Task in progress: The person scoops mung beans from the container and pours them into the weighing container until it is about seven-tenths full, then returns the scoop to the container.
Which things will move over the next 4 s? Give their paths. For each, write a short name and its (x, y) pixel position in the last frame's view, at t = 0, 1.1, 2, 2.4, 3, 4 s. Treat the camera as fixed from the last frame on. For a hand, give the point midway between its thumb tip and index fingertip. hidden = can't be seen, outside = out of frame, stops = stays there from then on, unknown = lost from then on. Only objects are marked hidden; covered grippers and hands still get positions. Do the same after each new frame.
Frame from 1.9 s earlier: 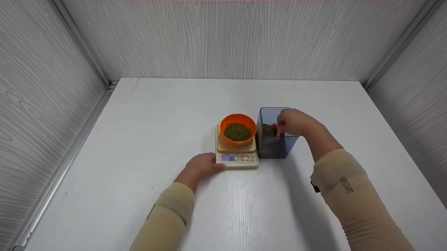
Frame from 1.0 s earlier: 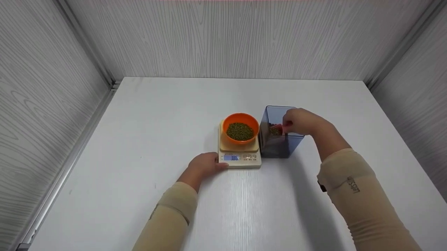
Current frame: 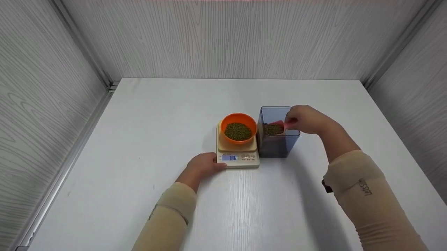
red plastic scoop: (277, 128) (283, 125) (287, 123) (287, 119) (277, 113) (268, 115)
right hand: (283, 123) (293, 122) (297, 122) (297, 118) (287, 112) (278, 111)

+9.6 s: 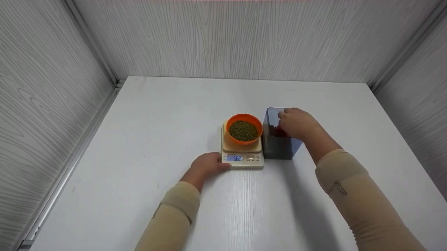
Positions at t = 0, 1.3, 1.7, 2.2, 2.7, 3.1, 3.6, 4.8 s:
red plastic scoop: (279, 132) (278, 134) (278, 134) (278, 135) (279, 133) (280, 131) (283, 131) (288, 130)
right hand: (284, 125) (280, 132) (279, 133) (280, 133) (281, 129) (284, 126) (290, 126) (300, 126)

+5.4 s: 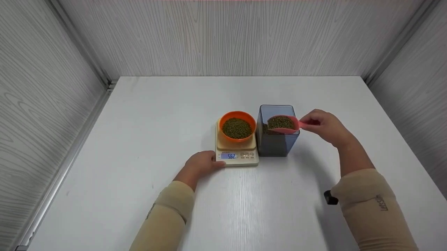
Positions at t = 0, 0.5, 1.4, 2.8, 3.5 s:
red plastic scoop: (286, 125) (286, 124) (275, 111) (266, 110) (265, 108)
right hand: (297, 121) (296, 122) (286, 110) (278, 106) (277, 104)

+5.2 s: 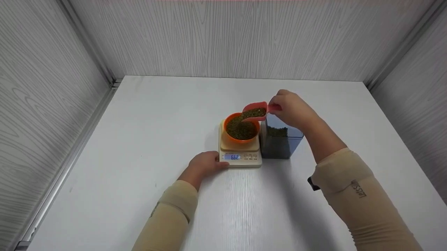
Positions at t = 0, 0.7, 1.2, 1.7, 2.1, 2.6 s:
red plastic scoop: (257, 112) (256, 115) (259, 116) (261, 116) (259, 115) (273, 106)
right hand: (267, 107) (266, 110) (269, 112) (271, 111) (269, 109) (283, 103)

